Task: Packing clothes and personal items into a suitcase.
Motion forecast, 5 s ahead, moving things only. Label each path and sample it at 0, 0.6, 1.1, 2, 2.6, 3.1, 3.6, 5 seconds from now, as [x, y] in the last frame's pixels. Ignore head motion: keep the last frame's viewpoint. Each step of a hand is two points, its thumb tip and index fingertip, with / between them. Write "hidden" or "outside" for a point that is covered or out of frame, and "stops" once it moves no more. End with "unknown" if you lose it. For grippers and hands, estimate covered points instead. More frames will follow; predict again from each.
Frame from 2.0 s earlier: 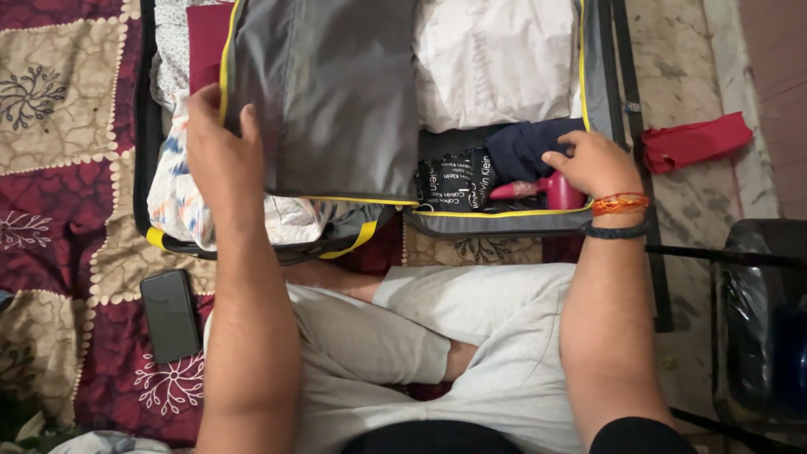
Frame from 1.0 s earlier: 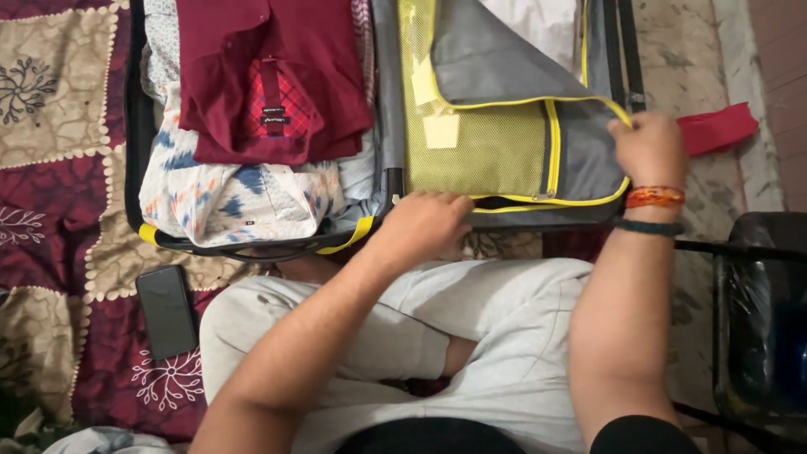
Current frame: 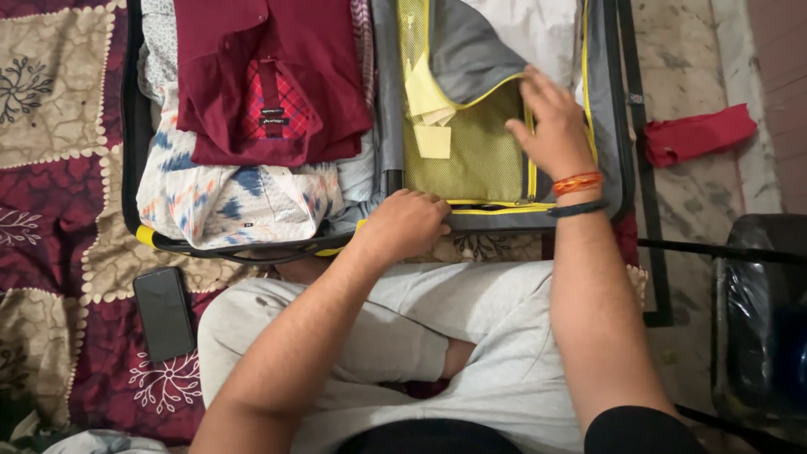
gray and yellow mesh divider flap: [485, 101] [501, 92] [487, 62] stops
left hand: [446, 232]/[440, 216] [411, 190]/[414, 181] [401, 188]/[399, 164] [403, 168]/[396, 133] [416, 176]/[403, 136] [415, 173]/[404, 143] [412, 174]/[401, 139] [417, 164]/[409, 136]
right hand: [512, 129]/[519, 91] [567, 99]/[587, 72] [467, 150]/[471, 147] outside outside outside outside [607, 102]/[612, 102]

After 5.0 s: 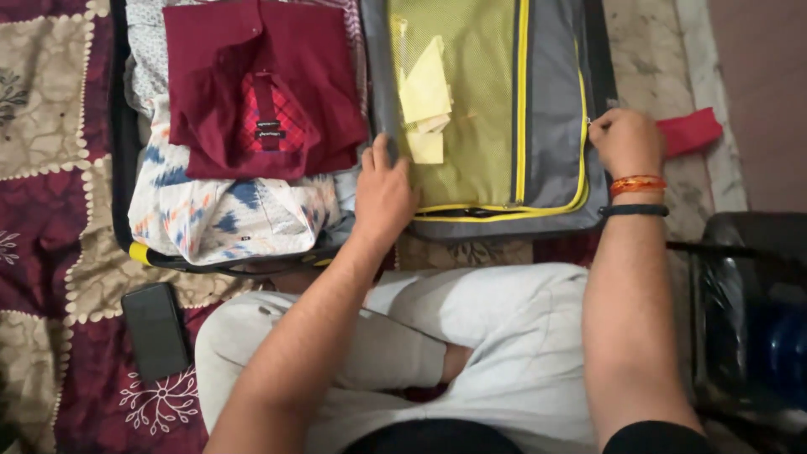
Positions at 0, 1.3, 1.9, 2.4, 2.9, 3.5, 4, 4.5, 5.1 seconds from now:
open black suitcase with gray lining: [376, 113] [376, 113] [376, 113] [376, 113] [381, 112] [408, 105] [430, 87] [431, 80] [424, 88]
left hand: [414, 191]/[406, 164] [411, 189]/[401, 163] [411, 180]/[401, 158] [385, 166]/[383, 154] [141, 159]/[134, 163] [202, 180]/[184, 182] [242, 183]/[233, 192] [236, 128]/[204, 137] [255, 177]/[258, 189]
right hand: [593, 127]/[598, 127] [561, 219]/[567, 216] [449, 219]/[455, 219] [408, 215]/[426, 213] [414, 236]/[420, 217] [465, 222]/[472, 206] [486, 179]/[495, 162] [497, 149]/[522, 154] [486, 174]/[500, 196]

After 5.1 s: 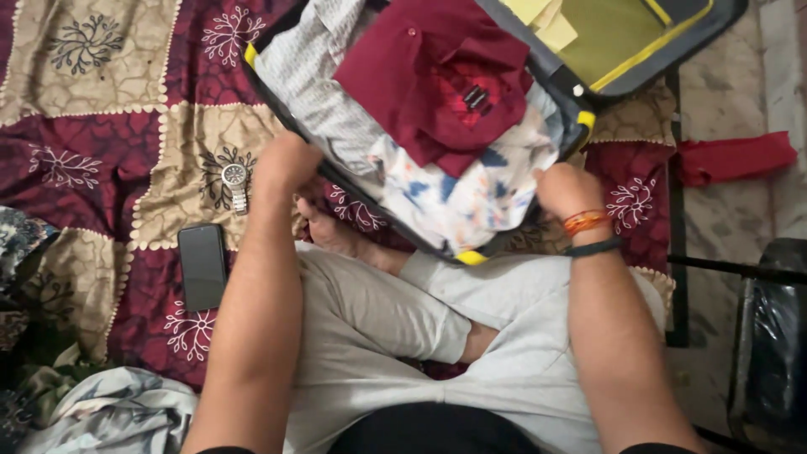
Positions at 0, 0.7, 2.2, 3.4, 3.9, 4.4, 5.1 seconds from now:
open black suitcase with gray lining: [485, 76] [462, 87] [466, 112] stops
yellow strap with black ring buckle: [251, 55] [251, 55] [251, 55] [255, 53] [350, 79] [329, 61] [343, 26]
yellow strap with black clip buckle: [585, 122] [585, 122] [585, 122] [612, 231] [725, 130] [628, 104] [619, 58]
left hand: [311, 145]/[311, 157] [282, 94]/[264, 102] [315, 134]/[301, 135] [249, 42]/[218, 15] [370, 132]/[367, 99] [310, 36]/[300, 22] [362, 17]/outside
right hand: [535, 171]/[546, 195] [555, 175]/[568, 193] [618, 141]/[622, 162] [619, 151]/[610, 157] [684, 104]/[670, 111] [601, 101]/[591, 110] [583, 98]/[580, 79]

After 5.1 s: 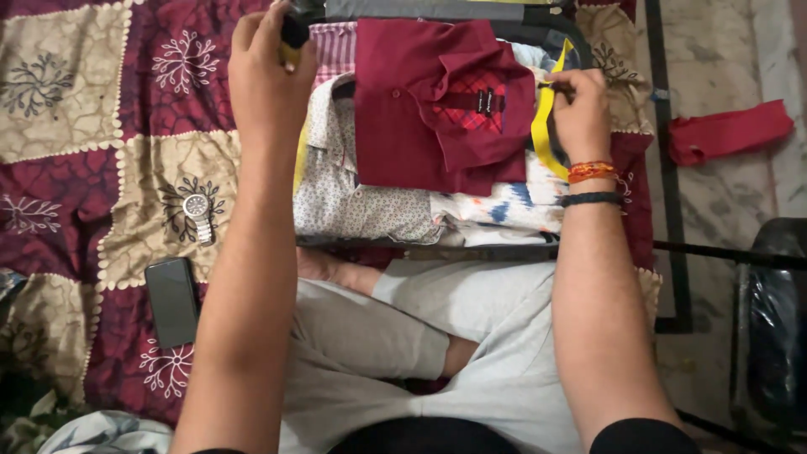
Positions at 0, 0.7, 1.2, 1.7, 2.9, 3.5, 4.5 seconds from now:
yellow strap with black ring buckle: [293, 48] [331, 84] [364, 101] [375, 107] [420, 127] [427, 131] [421, 128]
yellow strap with black clip buckle: [550, 91] [666, 67] [573, 85] [529, 110] [470, 125] [461, 132] [456, 128]
left hand: [308, 39]/[282, 3] [347, 93]/[329, 42] [382, 111]/[368, 67] [390, 125]/[375, 84] [427, 147]/[437, 104] [435, 154]/[445, 113] [424, 135]/[434, 106]
right hand: [558, 93]/[553, 73] [688, 85]/[681, 52] [580, 70]/[588, 64] [514, 125]/[517, 67] [476, 112]/[471, 110] [457, 119]/[456, 119] [453, 127]/[451, 114]

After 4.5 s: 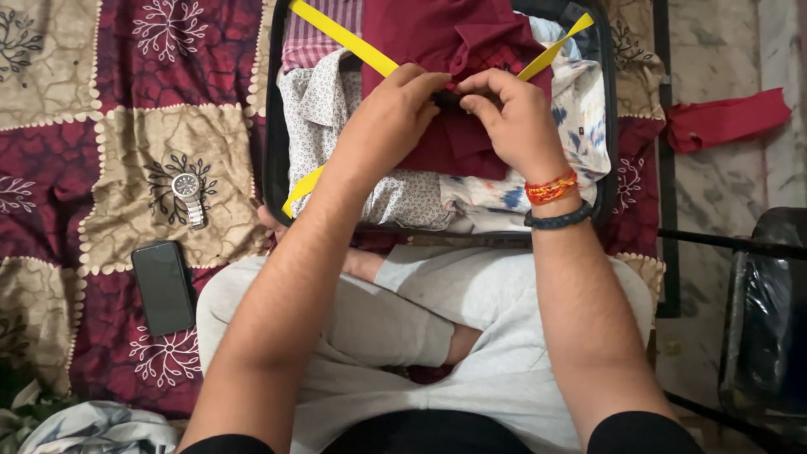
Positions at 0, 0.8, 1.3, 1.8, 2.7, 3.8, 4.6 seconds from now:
yellow strap with black ring buckle: [431, 98] [426, 102] [432, 108] [434, 99] [436, 108] [438, 112] [372, 66]
yellow strap with black clip buckle: [467, 101] [464, 107] [465, 110] [469, 99] [471, 108] [475, 106] [700, 46]
left hand: [435, 107]/[446, 75] [421, 124]/[419, 71] [441, 125]/[437, 80] [445, 102]/[440, 85] [441, 130]/[448, 84] [441, 136]/[450, 91] [389, 85]/[375, 42]
right hand: [465, 99]/[463, 86] [453, 127]/[457, 91] [458, 129]/[464, 93] [459, 98]/[471, 106] [462, 95]/[470, 98] [458, 110]/[463, 110] [689, 42]/[719, 10]

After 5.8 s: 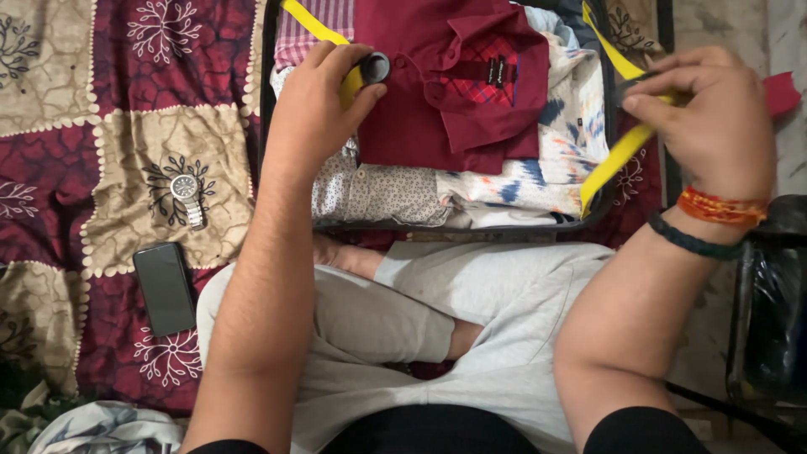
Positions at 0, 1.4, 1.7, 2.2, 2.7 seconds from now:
yellow strap with black clip buckle: [649, 91] [680, 50] [692, 42] [655, 55] [670, 47]
right hand: [630, 109]/[637, 88] [687, 71]/[686, 45] [684, 67]/[700, 27] [689, 50]/[651, 70] [633, 78]/[647, 46]

